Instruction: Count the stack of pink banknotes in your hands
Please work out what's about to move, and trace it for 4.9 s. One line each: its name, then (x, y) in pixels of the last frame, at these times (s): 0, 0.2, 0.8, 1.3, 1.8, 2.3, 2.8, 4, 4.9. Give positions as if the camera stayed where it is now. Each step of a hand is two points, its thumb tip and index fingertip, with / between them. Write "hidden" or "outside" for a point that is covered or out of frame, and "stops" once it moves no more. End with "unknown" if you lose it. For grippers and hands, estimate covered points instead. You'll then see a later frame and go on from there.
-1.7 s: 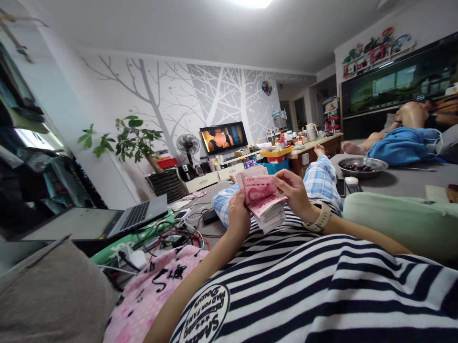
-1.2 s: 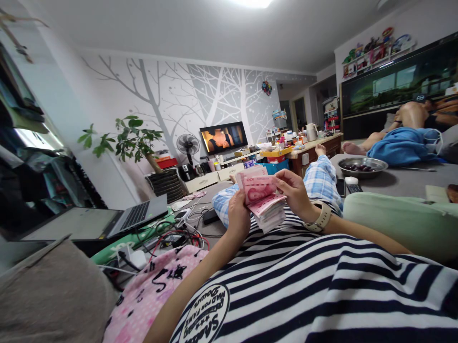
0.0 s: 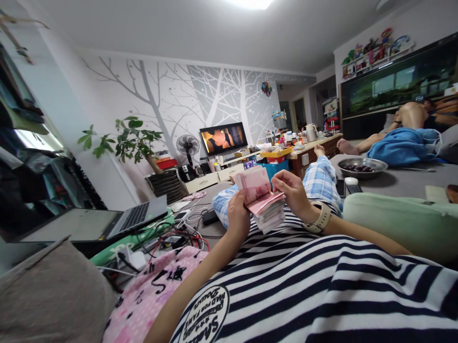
left hand: (244, 190)/(255, 191) (247, 190)/(253, 192) (250, 191)/(253, 188) (245, 196)/(251, 193) (246, 196)/(254, 192) (246, 195)/(256, 195) (248, 197)/(255, 195) (249, 200)/(255, 198) (250, 192)/(256, 191)

